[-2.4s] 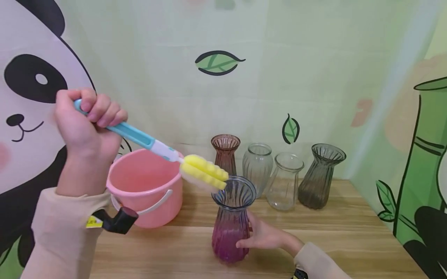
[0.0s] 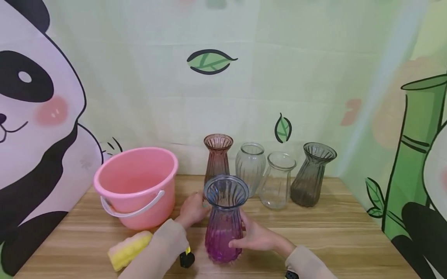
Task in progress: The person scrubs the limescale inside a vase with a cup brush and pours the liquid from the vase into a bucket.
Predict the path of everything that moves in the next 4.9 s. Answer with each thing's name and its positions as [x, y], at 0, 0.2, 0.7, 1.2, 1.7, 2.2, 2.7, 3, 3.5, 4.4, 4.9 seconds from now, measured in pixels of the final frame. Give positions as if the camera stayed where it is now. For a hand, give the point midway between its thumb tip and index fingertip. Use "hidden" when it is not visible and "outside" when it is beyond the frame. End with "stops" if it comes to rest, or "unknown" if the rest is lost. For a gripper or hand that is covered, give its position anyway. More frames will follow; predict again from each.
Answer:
sponge cup brush with blue handle: [148, 239] [142, 243] [158, 234] stops
blue and purple glass vase: [224, 220] [225, 220] [224, 221] [224, 220] [220, 212] [198, 173] [200, 151] [193, 143] [187, 144] [183, 151] [199, 187]
left hand: [207, 197] [208, 192] [163, 178] [102, 173] [104, 176] [105, 176] [104, 176] [104, 176] [105, 176] [161, 166] [196, 186]
right hand: [226, 216] [227, 215] [227, 215] [223, 216] [219, 209] [210, 179] [199, 151] [193, 142] [187, 145] [193, 158] [202, 187]

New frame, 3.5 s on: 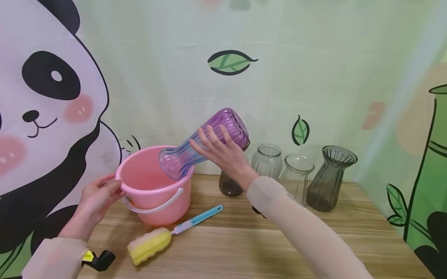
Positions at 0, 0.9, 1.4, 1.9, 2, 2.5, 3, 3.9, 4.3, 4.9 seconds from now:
blue and purple glass vase: [205, 143] [203, 151] [217, 187] [239, 204] [243, 205] [262, 206] [291, 211] [324, 209] [328, 203] hidden
left hand: [126, 173] [182, 165] [214, 185] [233, 199] [237, 200] [254, 202] [245, 212] [232, 217] [229, 217] unknown
right hand: [206, 145] [213, 158] [219, 187] [238, 200] [242, 201] [258, 204] [284, 208] [317, 207] [320, 203] unknown

